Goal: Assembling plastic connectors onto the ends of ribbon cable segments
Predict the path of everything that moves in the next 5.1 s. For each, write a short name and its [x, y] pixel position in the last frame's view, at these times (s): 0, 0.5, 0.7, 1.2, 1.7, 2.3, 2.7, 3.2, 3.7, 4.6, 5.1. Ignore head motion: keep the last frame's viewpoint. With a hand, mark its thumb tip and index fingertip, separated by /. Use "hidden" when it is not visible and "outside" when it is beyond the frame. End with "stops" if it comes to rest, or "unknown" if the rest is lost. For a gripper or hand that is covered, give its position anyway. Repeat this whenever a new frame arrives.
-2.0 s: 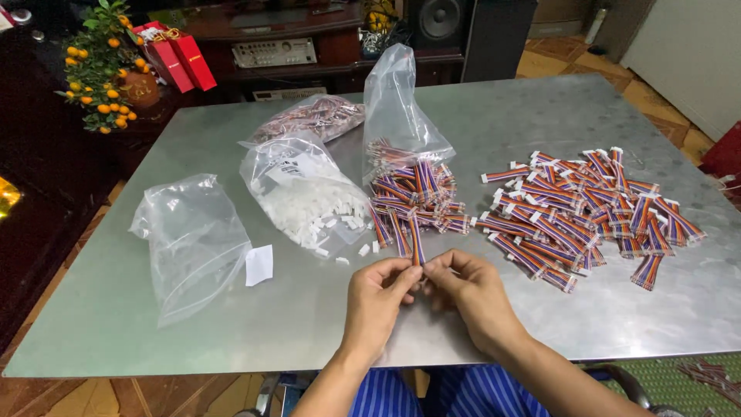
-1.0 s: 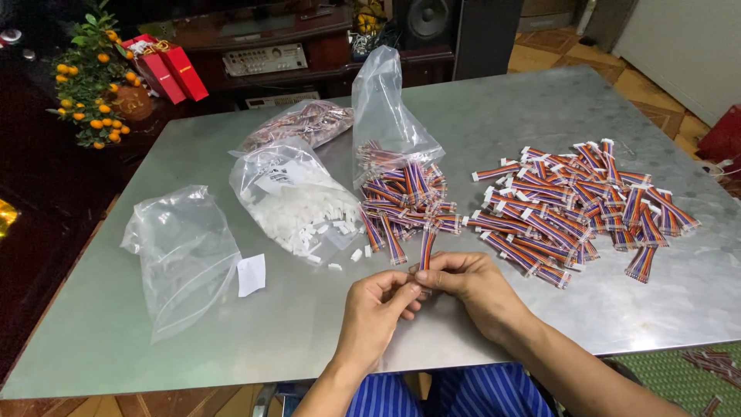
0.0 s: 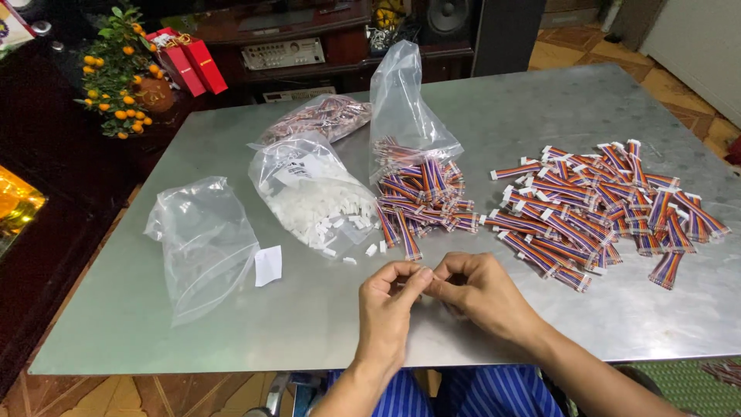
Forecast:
striped ribbon cable segment: [431, 281] [417, 274] [427, 266] [431, 259] [439, 255] [437, 254] [432, 262] [435, 265] [439, 267] [438, 266] [429, 265]
small white plastic connector: [383, 247] [383, 247] [383, 247] [386, 246] [416, 259] [418, 252] [421, 253] [428, 261] [429, 265] [426, 265] [420, 261]
left hand: [429, 273]/[425, 275] [412, 268]/[410, 270] [420, 260]/[416, 260] [387, 251]/[388, 245] [419, 264]/[418, 267] [412, 252]/[417, 246] [416, 254]/[422, 243] [421, 259]/[427, 249] [425, 269]/[430, 253] [423, 269]/[427, 254] [418, 254]/[424, 264]
right hand: [421, 281]/[439, 295] [416, 276]/[416, 288] [427, 265]/[429, 277] [431, 262]/[434, 272] [442, 259]/[439, 267] [443, 258]/[439, 265] [439, 263]/[433, 270] [441, 264]/[439, 278] [440, 268]/[448, 284] [436, 276]/[442, 280] [429, 269]/[433, 272]

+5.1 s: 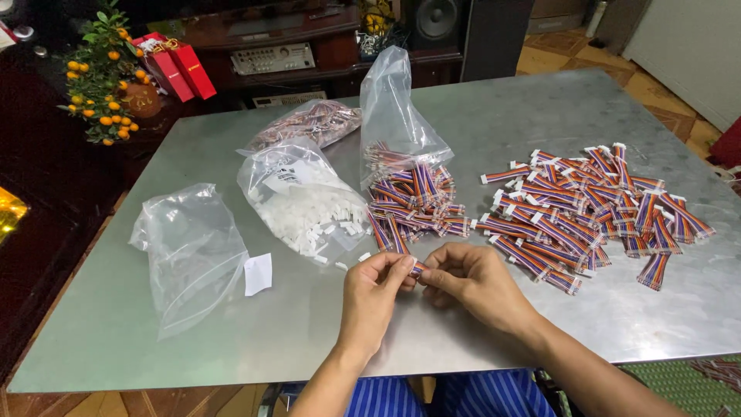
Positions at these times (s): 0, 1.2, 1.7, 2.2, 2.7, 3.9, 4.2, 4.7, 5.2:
striped ribbon cable segment: [421, 271] [423, 271] [466, 237] [538, 237] stops
striped ribbon cable segment: [396, 236] [396, 236] [396, 236] [390, 234] [384, 241] [435, 309] [420, 285] [429, 261] [430, 261]
small white plastic connector: [412, 266] [418, 268] [452, 237] [511, 243] stops
small white plastic connector: [365, 256] [365, 256] [365, 256] [365, 256] [365, 256] [365, 256] [365, 256] [364, 257] [409, 263]
left hand: [410, 259]/[417, 269] [413, 261]/[413, 283] [381, 251]/[392, 257] [375, 264]/[369, 257] [387, 271]/[376, 256] [426, 277]/[424, 280] [415, 271]/[413, 276] [366, 267]/[360, 253] [407, 268]/[407, 261]
right hand: [421, 274]/[425, 277] [419, 272]/[425, 286] [465, 242]/[459, 247] [393, 260]/[403, 246] [384, 257]/[393, 246] [416, 292]/[431, 305] [416, 282]/[425, 297] [425, 263]/[428, 271] [429, 262]/[427, 269]

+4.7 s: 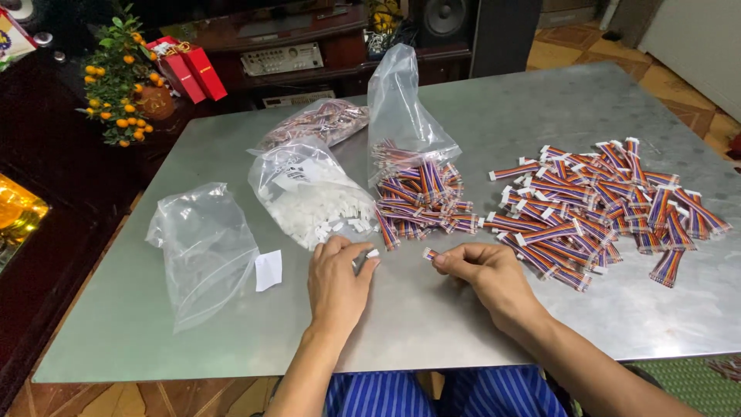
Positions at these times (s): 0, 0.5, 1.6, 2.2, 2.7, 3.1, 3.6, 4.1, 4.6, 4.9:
small white plastic connector: [372, 254] [416, 259] [420, 260] [424, 268] [426, 269] [425, 270] [422, 268] [425, 269] [423, 266] [421, 261]
left hand: [374, 264]/[368, 251] [414, 265]/[415, 258] [412, 259]/[421, 251] [419, 262]/[426, 254] [421, 264]/[427, 256] [421, 272]/[429, 258] [419, 270]/[428, 257] [422, 270]/[430, 256] [422, 265]/[428, 255] [416, 256]/[427, 259]
right hand: [433, 260]/[436, 268] [437, 259]/[435, 265] [436, 267]/[432, 274] [438, 267]/[438, 281] [437, 271]/[440, 285] [438, 273]/[446, 289] [436, 270]/[431, 277] [436, 267]/[438, 276] stops

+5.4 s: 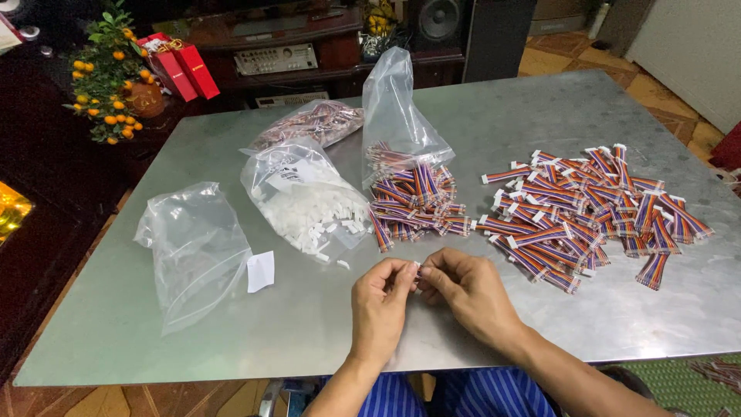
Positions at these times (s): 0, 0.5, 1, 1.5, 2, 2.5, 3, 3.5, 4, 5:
striped ribbon cable segment: hidden hidden hidden hidden [410, 233] [421, 252] [435, 276] [417, 276] [445, 267] [420, 266]
small white plastic connector: [343, 264] [343, 264] [343, 264] [343, 264] [343, 264] [343, 264] [343, 264] [343, 264] [343, 264] [410, 260]
left hand: [412, 265]/[416, 282] [411, 262]/[416, 280] [414, 266]/[415, 288] [402, 257]/[405, 255] [408, 257]/[411, 248] [420, 281]/[426, 288] [437, 298]/[436, 309] [412, 270]/[413, 272] [363, 268]/[362, 243] [405, 259]/[410, 251]
right hand: [422, 270]/[423, 282] [421, 272]/[424, 286] [424, 277]/[430, 295] [442, 212]/[440, 208] [426, 247]/[430, 253] [421, 278]/[419, 281] [428, 265]/[438, 277] [409, 278]/[423, 294] [435, 263]/[437, 270] [428, 270]/[426, 280]

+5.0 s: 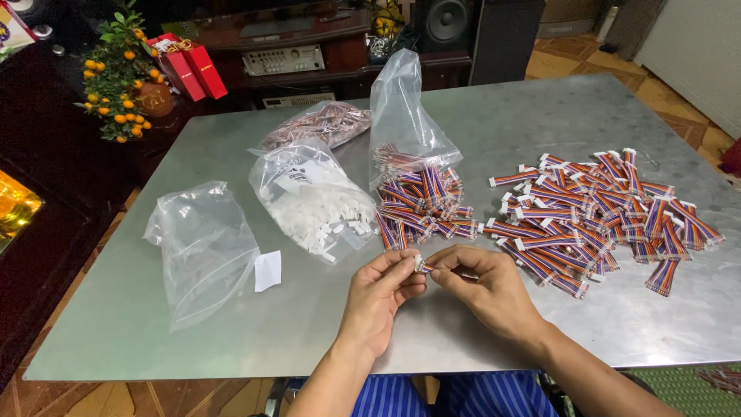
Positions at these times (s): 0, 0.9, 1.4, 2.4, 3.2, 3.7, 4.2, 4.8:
striped ribbon cable segment: [427, 268] [434, 274] [435, 274] [436, 273] [431, 284] [430, 274] [460, 250] hidden
small white plastic connector: [418, 262] [426, 270] [426, 271] [424, 271] [423, 277] [422, 270] [450, 244] hidden
left hand: [412, 261]/[418, 253] [420, 266]/[424, 259] [422, 275]/[426, 264] [421, 272]/[426, 262] [420, 267]/[422, 286] [417, 262]/[418, 283] [399, 255]/[402, 258] [389, 254]/[388, 266]
right hand: [435, 272]/[433, 282] [439, 275]/[441, 288] [435, 276]/[448, 291] [429, 281]/[437, 290] [427, 272]/[428, 286] [422, 275]/[429, 291] [460, 253]/[455, 257] [445, 263]/[442, 261]

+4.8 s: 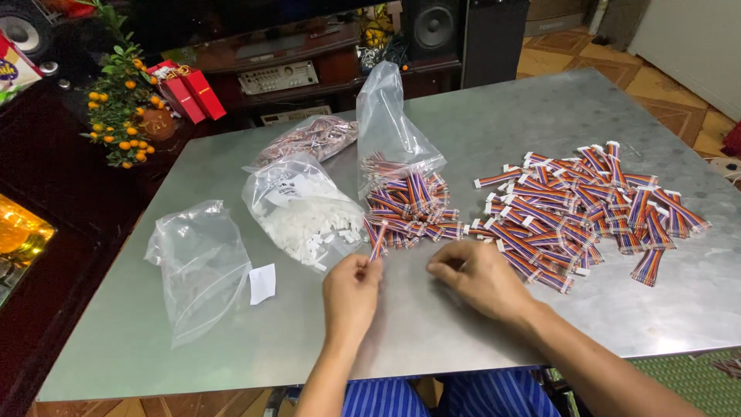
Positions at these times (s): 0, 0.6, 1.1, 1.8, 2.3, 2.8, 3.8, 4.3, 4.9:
striped ribbon cable segment: [377, 243] [418, 264] [427, 285] [410, 282] [410, 269] [412, 268] [421, 263] [419, 262] [413, 266]
small white plastic connector: hidden hidden hidden hidden hidden hidden [369, 280] [395, 268] [403, 260]
left hand: [377, 262]/[377, 273] [417, 293]/[422, 299] [424, 298]/[427, 305] [404, 274]/[402, 280] [346, 238]/[344, 218] [366, 248]/[359, 244] [370, 287]/[370, 278] [392, 268]/[404, 262] [396, 261]/[406, 249]
right hand: [431, 267]/[429, 266] [414, 283]/[418, 293] [422, 273]/[431, 286] [404, 283]/[414, 296] [410, 271]/[416, 282] [413, 273]/[414, 277] [425, 268]/[425, 274] [426, 264]/[424, 269] [421, 269]/[418, 274]

